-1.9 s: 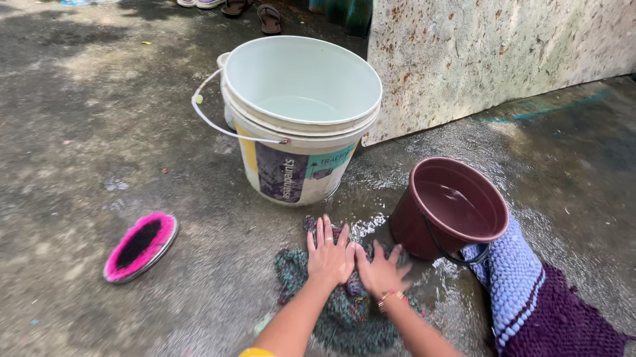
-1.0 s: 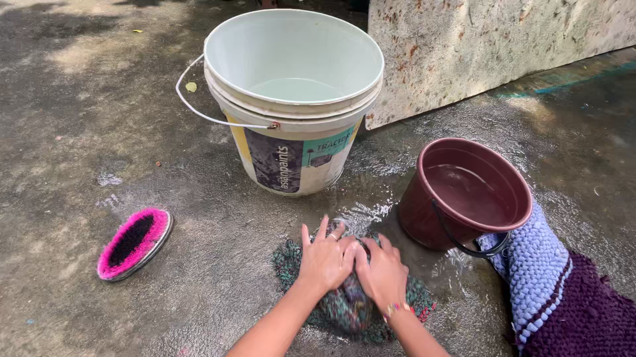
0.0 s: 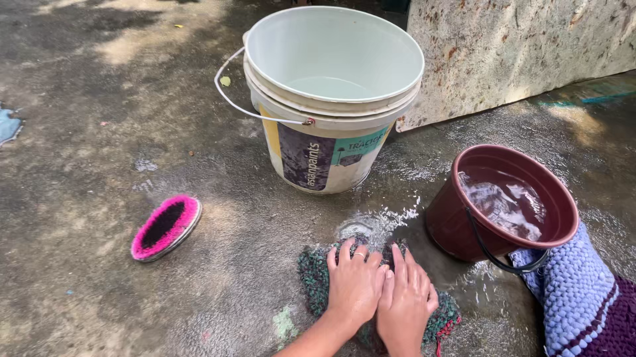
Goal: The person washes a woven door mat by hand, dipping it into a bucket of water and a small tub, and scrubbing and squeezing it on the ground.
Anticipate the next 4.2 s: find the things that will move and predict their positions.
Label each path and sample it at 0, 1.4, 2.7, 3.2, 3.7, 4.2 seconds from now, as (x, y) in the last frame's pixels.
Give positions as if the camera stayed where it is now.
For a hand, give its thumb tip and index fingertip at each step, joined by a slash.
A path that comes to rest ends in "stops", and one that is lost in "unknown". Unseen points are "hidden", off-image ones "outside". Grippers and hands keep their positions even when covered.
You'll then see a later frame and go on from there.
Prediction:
multicoloured woven door mat: (374, 296) (371, 291) (367, 307) (376, 279) (381, 291) (423, 277)
left hand: (384, 269)/(377, 261) (384, 235)/(369, 227) (375, 288)/(369, 281) (378, 241)/(370, 253) (377, 219)/(366, 229) (494, 231)/(477, 220)
right hand: (387, 272)/(395, 247) (390, 241)/(393, 235) (378, 294)/(377, 276) (390, 247)/(391, 258) (389, 234)/(392, 241) (502, 184)/(488, 185)

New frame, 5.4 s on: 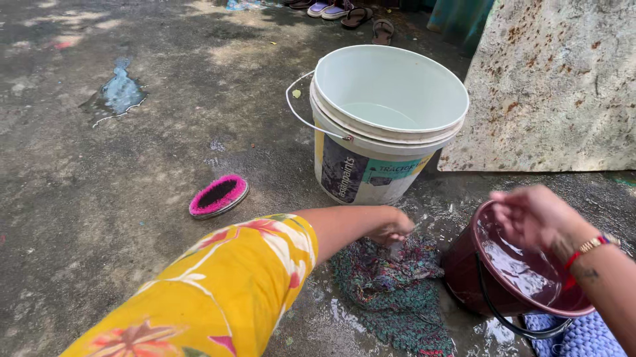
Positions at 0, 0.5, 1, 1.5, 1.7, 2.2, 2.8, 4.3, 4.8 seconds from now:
multicoloured woven door mat: (390, 288) (390, 288) (390, 288) (390, 288) (390, 288) (355, 251) (351, 266) (345, 264) (344, 262)
left hand: (410, 234)/(402, 240) (422, 242)/(419, 250) (416, 242)/(420, 254) (430, 247)/(424, 252) (409, 239)/(400, 230) (366, 250)/(365, 240) (370, 250)/(370, 241) (365, 237)/(361, 237) (371, 232)/(364, 230)
right hand: (500, 194)/(490, 200) (482, 213)/(470, 220) (525, 251)/(511, 254) (428, 212)/(421, 221) (413, 219)/(412, 219) (364, 263)/(375, 257) (372, 259)/(382, 246) (371, 246)/(382, 242) (375, 245)/(383, 246)

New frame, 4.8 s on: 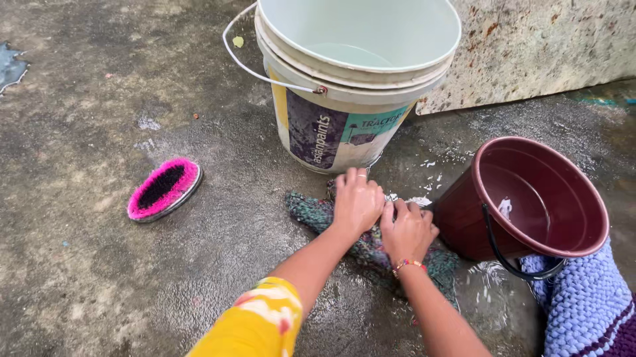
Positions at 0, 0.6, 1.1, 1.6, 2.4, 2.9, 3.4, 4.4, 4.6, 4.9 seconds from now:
multicoloured woven door mat: (372, 243) (376, 257) (381, 258) (371, 235) (377, 248) (377, 254) (376, 238) (421, 186) (413, 234) (372, 242)
left hand: (382, 195)/(373, 193) (382, 241)/(375, 234) (389, 218)/(380, 223) (380, 196)/(374, 193) (383, 203)/(374, 206) (381, 242)/(383, 229) (386, 199)/(377, 207) (468, 145)/(449, 150) (414, 220)/(403, 221) (366, 256)/(356, 264)
right hand: (389, 209)/(396, 208) (385, 255)/(396, 237) (397, 231)/(406, 223) (391, 202)/(403, 200) (398, 208)/(398, 208) (388, 242)/(392, 231) (397, 199)/(396, 208) (506, 148)/(489, 156) (448, 221)/(436, 220) (380, 255)/(383, 261)

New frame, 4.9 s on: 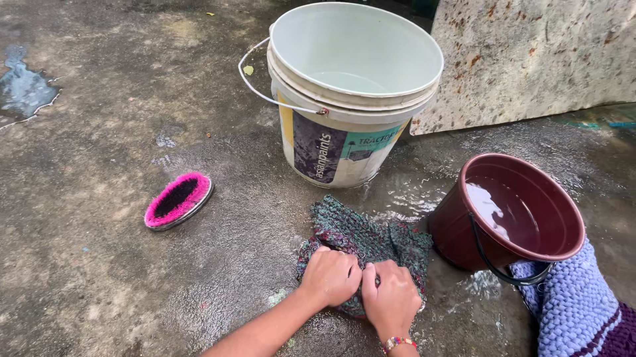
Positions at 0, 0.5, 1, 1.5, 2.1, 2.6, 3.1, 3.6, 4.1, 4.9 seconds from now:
multicoloured woven door mat: (363, 254) (358, 271) (343, 289) (345, 286) (346, 284) (343, 303) (353, 307) (363, 271) stops
left hand: (357, 267)/(348, 275) (360, 221)/(356, 216) (377, 275)/(378, 266) (377, 238)/(376, 226) (380, 236)/(374, 230) (375, 270)/(365, 271) (384, 265)/(369, 270) (433, 167)/(415, 159) (472, 205)/(453, 219) (427, 204)/(430, 211)
right hand: (370, 266)/(373, 272) (398, 229)/(407, 215) (387, 254)/(390, 261) (384, 230)/(392, 227) (387, 235)/(397, 220) (379, 268)/(380, 270) (393, 255)/(392, 265) (482, 197)/(480, 198) (483, 189)/(474, 196) (461, 147)/(450, 155)

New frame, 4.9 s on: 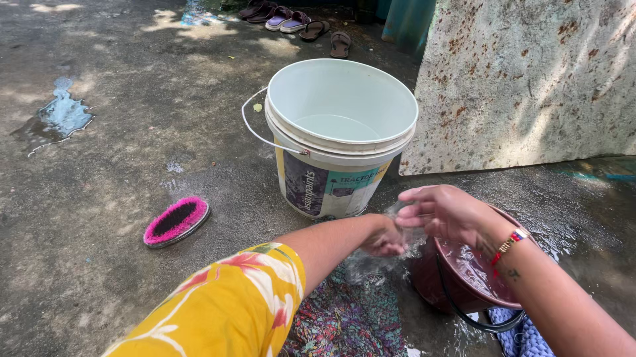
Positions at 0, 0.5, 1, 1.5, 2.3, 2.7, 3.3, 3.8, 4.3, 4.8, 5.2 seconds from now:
multicoloured woven door mat: (343, 312) (343, 312) (343, 312) (334, 308) (334, 340) (336, 321) (340, 319) (329, 342) (339, 334) (337, 278) (367, 278)
left hand: (403, 245)/(406, 252) (385, 243)/(383, 250) (374, 248)/(366, 243) (337, 281)/(332, 277) (338, 302)/(338, 292) (344, 260)/(337, 247) (348, 252)/(344, 231) (336, 297)/(334, 296) (343, 267)/(334, 279) (392, 152)/(386, 153) (388, 238)/(366, 245)
right hand: (417, 195)/(408, 201) (486, 231)/(472, 225) (374, 226)/(372, 233) (348, 288)/(350, 287) (337, 305)/(344, 295) (339, 275)/(351, 259) (341, 268)/(357, 239) (327, 308)/(342, 293) (341, 282)/(353, 280) (399, 174)/(398, 167) (372, 271)/(379, 249)

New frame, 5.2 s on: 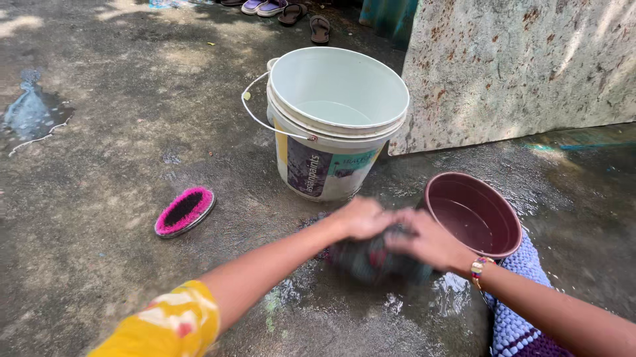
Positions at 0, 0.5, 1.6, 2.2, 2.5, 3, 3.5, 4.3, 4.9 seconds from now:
multicoloured woven door mat: (376, 254) (364, 284) (364, 284) (364, 284) (364, 284) (352, 282) (353, 294) (347, 286) (348, 295)
left hand: (398, 216)/(377, 224) (434, 225)/(419, 231) (405, 208)/(405, 216) (401, 221)/(400, 237) (388, 231)/(384, 236) (348, 237)/(340, 242) (346, 241)/(341, 232) stops
right hand: (392, 244)/(393, 226) (448, 207)/(442, 212) (430, 173)/(421, 175) (429, 187)/(421, 196) (386, 207)/(384, 209) (361, 243)/(363, 237) (356, 242)/(357, 233) (351, 243)/(352, 231) (348, 244)/(350, 227)

